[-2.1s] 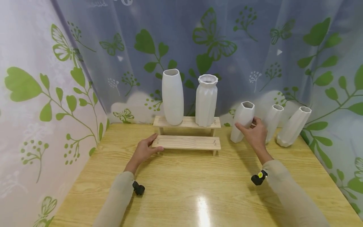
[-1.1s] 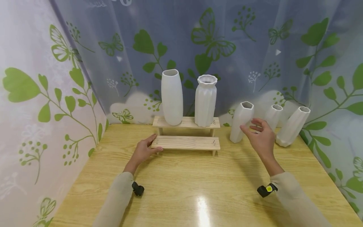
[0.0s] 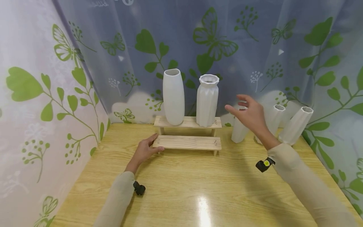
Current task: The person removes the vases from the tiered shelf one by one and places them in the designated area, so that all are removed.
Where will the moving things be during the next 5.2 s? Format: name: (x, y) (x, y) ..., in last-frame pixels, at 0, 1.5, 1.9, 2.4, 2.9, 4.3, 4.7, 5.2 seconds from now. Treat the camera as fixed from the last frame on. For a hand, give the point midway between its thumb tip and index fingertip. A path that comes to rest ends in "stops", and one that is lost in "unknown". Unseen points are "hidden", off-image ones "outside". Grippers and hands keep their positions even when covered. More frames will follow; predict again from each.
white ribbed vase with scalloped rim: (207, 101) (207, 101) (207, 101) (207, 101) (209, 101) (234, 109) (245, 114) (258, 122)
right hand: (229, 102) (207, 97) (207, 97) (207, 97) (209, 96) (232, 105) (243, 111) (254, 119)

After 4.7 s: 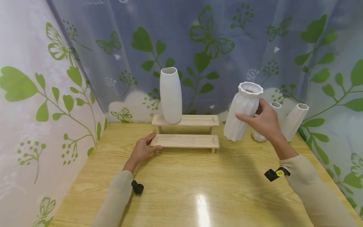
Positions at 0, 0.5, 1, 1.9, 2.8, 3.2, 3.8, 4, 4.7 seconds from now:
white ribbed vase with scalloped rim: (242, 112) (255, 120) (264, 125) (281, 134) (291, 138) stops
right hand: (240, 109) (251, 116) (261, 121) (277, 130) (287, 135) (288, 136) (289, 137) (290, 137) (309, 131)

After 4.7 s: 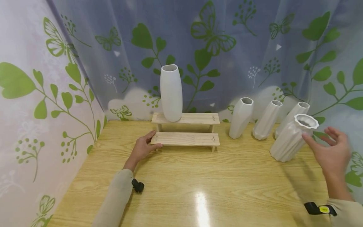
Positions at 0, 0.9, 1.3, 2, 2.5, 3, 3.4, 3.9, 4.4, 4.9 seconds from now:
right hand: (310, 130) (288, 120) (261, 118) (233, 111) (217, 102) (201, 94) (191, 94) (182, 91) (176, 90) (172, 92)

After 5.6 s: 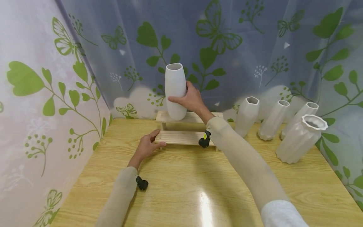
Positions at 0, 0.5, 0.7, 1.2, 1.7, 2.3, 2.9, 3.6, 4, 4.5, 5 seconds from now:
tall smooth white vase: (176, 92) (178, 91) (180, 91) (189, 91) (197, 96) (214, 101) (229, 109) (250, 119) (256, 125) (263, 129) (265, 131)
right hand: (176, 91) (178, 89) (180, 89) (188, 90) (196, 95) (211, 101) (226, 108) (244, 118) (251, 124) (257, 127) (259, 129)

